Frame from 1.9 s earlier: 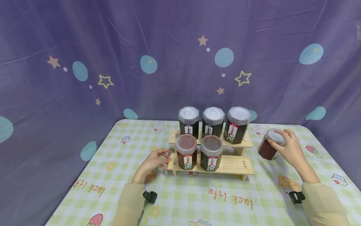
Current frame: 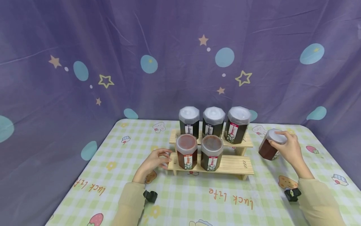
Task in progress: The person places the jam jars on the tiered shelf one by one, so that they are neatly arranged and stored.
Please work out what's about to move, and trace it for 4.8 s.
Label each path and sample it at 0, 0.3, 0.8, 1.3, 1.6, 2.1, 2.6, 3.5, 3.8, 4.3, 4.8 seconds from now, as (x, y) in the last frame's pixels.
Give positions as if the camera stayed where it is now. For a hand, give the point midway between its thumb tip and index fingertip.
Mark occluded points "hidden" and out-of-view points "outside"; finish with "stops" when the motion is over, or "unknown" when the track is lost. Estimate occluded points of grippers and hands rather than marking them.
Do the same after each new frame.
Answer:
red jam jar with white lid: (271, 144) (272, 146) (273, 148) (273, 149) (273, 150) (271, 151) (266, 152) (247, 153) (243, 153) (238, 153) (236, 153)
right hand: (270, 136) (269, 137) (270, 139) (270, 140) (270, 140) (267, 143) (262, 145) (244, 145) (238, 146) (233, 145) (230, 146)

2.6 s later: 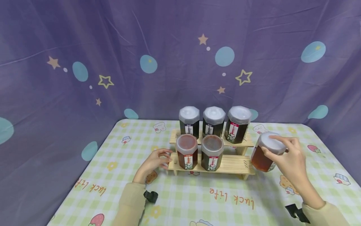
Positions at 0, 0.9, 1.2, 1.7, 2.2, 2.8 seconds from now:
red jam jar with white lid: (267, 152) (248, 153) (244, 153) (239, 153) (236, 153) (236, 154)
right hand: (263, 144) (244, 145) (238, 145) (233, 145) (230, 146) (229, 146)

